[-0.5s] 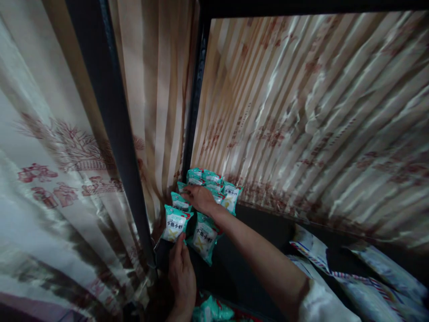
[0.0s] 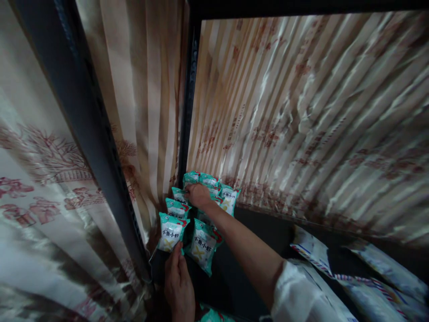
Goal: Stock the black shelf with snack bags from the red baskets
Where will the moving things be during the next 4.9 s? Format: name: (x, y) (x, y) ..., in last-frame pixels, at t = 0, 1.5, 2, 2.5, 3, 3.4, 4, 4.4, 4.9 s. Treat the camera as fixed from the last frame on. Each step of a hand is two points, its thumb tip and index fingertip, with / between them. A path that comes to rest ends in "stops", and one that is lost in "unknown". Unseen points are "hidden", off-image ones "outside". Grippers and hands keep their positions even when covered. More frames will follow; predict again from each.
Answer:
left hand: (180, 255)/(180, 244) (180, 268)/(180, 260) (174, 267)/(172, 255) (185, 269)/(186, 260) (190, 267)/(189, 259) (191, 267)/(189, 259) (194, 265)/(192, 262) (194, 265)/(193, 264) (241, 297)/(247, 299)
right hand: (187, 195)/(188, 193) (207, 257)/(215, 241) (203, 258)/(209, 243) (221, 250)/(220, 236) (213, 244)/(211, 230) (227, 227)/(221, 215) (224, 211)/(219, 202) unknown

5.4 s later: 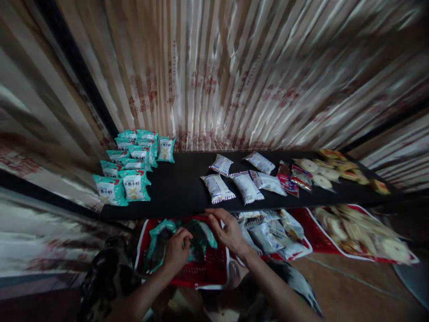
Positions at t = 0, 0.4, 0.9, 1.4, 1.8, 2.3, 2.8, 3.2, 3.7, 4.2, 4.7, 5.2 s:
teal snack bag: hidden (198, 238) (203, 252) (187, 219) (175, 221) (177, 189) (168, 158) (165, 156) (165, 153) (163, 158) stops
left hand: (185, 239)/(191, 240) (177, 262)/(183, 260) (188, 258)/(187, 233) (165, 234)/(167, 226) (168, 217)/(163, 205) (170, 189)/(165, 172) (165, 177)/(162, 165) (164, 175)/(162, 164) (165, 174)/(162, 164) (164, 185)/(168, 177) (154, 245)/(157, 238) (158, 253)/(156, 242)
right hand: (210, 217)/(204, 213) (207, 245)/(201, 234) (208, 251)/(197, 238) (200, 224)/(199, 217) (195, 223)/(202, 208) (178, 194)/(179, 190) (169, 163)/(171, 163) (166, 160)/(168, 159) (168, 159)/(171, 155) (172, 167)/(175, 161) (163, 242)/(158, 239) unknown

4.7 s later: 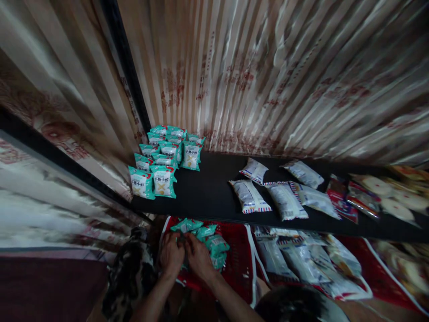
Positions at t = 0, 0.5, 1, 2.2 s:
teal snack bag: (182, 240) (182, 242) (191, 259) (209, 244)
left hand: (178, 243)/(180, 236) (181, 253)/(179, 240) (196, 281)/(203, 258) (194, 238)/(189, 222)

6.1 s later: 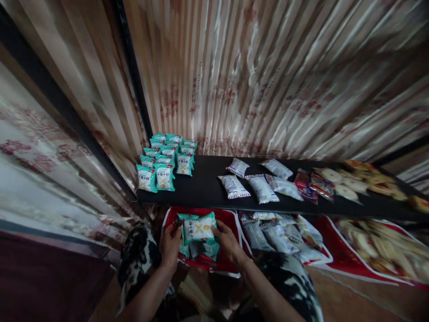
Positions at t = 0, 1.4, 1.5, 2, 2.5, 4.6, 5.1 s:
teal snack bag: (199, 229) (193, 180) (193, 177) (184, 172) (184, 172) (183, 169) (183, 169)
teal snack bag: hidden hidden hidden hidden hidden (192, 233) (195, 225)
right hand: (210, 228)/(208, 222) (194, 189)/(196, 180) (193, 185)/(196, 177) (185, 179)/(188, 172) (185, 180)/(189, 172) (202, 230)/(200, 227) (201, 232)/(198, 222)

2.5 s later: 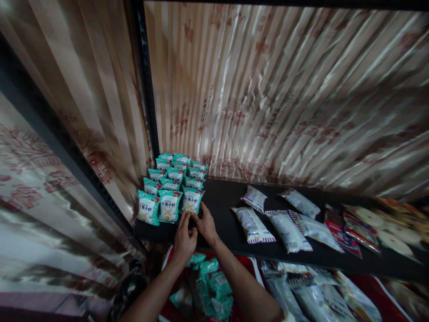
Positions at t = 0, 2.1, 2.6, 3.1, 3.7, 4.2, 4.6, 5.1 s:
teal snack bag: hidden (201, 293) (210, 289) (205, 251) (195, 218) (196, 214) stops
left hand: (194, 227)/(192, 212) (200, 286)/(197, 275) (212, 295)/(205, 265) (203, 257)/(192, 241) (171, 227)/(168, 216) (171, 228)/(169, 216) (170, 226)/(167, 214) (174, 214)/(163, 204)
right hand: (194, 211)/(198, 200) (215, 291)/(211, 281) (219, 306)/(212, 282) unknown

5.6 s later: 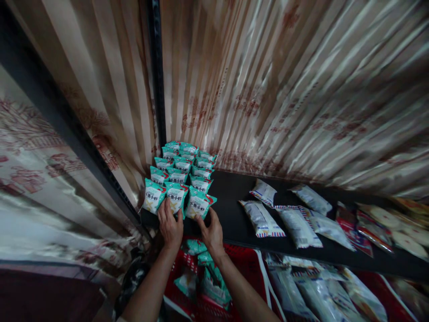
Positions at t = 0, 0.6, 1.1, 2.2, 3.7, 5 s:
left hand: (180, 208)/(169, 196) (178, 208)/(170, 197) (179, 210)/(169, 198) (166, 210)/(158, 199) (202, 226)/(209, 217) (197, 224)/(205, 216)
right hand: (199, 214)/(205, 206) (198, 213)/(204, 204) (196, 213)/(202, 205) (199, 217)/(205, 207) (219, 193)/(210, 189) (223, 164)/(211, 162)

